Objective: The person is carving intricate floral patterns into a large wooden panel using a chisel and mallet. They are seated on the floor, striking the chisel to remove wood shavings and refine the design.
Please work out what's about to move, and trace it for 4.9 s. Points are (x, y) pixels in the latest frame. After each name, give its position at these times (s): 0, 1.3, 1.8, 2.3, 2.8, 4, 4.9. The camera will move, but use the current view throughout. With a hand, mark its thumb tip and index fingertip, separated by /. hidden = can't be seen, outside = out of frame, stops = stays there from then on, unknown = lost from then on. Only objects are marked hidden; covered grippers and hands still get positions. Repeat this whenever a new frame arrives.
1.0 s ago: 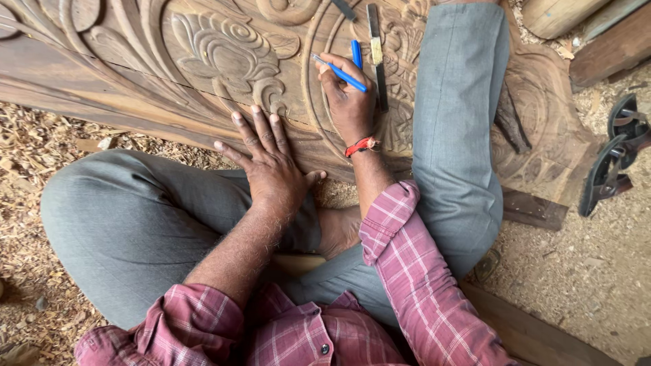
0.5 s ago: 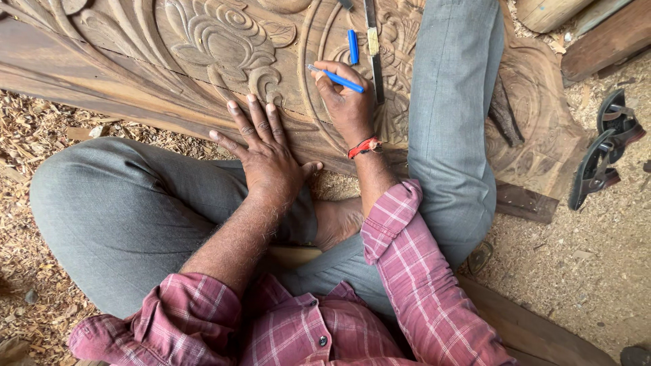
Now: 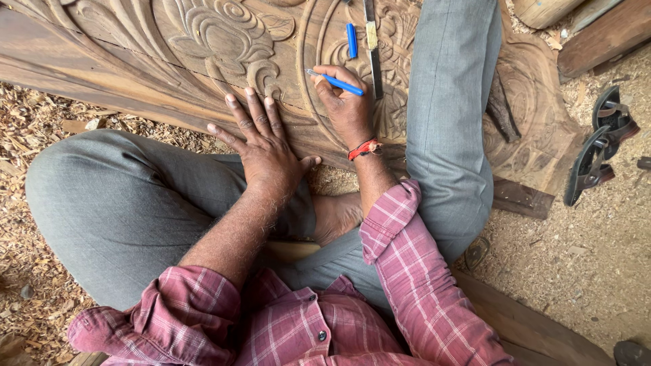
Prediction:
blue pen: (339, 83) (327, 50) (327, 96) (331, 118) (338, 112) (351, 133) (383, 66)
large carved wooden panel: (273, 59) (273, 59) (273, 59) (273, 59) (273, 59) (273, 59) (252, 20)
left hand: (318, 158)/(270, 97) (317, 157)/(271, 94) (316, 155)/(270, 94) (316, 156)/(271, 93) (317, 156)/(273, 93) (287, 147)/(269, 109) outside
right hand: (319, 80)/(317, 70) (306, 49)/(301, 39) (308, 92)/(304, 82) (311, 115)/(308, 103) (316, 109)/(315, 96) (340, 118)/(333, 103) (373, 36)/(380, 20)

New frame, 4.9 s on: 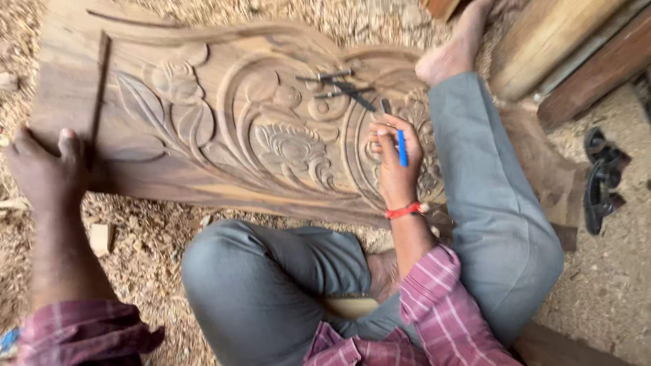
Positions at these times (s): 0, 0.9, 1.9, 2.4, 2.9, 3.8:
blue pen: (402, 148) (514, 235) (372, 122) (355, 140) stops
large carved wooden panel: (300, 132) (305, 134) (289, 141) stops
thin metal chisel: (343, 93) (343, 93) (343, 93) (339, 105) (365, 102) (309, 184)
left hand: (73, 140)/(23, 134) (86, 171)/(8, 162) (343, 262)/(333, 241) (363, 233)/(353, 216) (341, 210)/(334, 194) (307, 173)/(299, 166)
right hand: (384, 133)/(388, 120) (522, 226)/(516, 200) (385, 148)/(377, 154) (373, 109)/(369, 96) (363, 137)/(362, 138) (496, 153)/(511, 138)

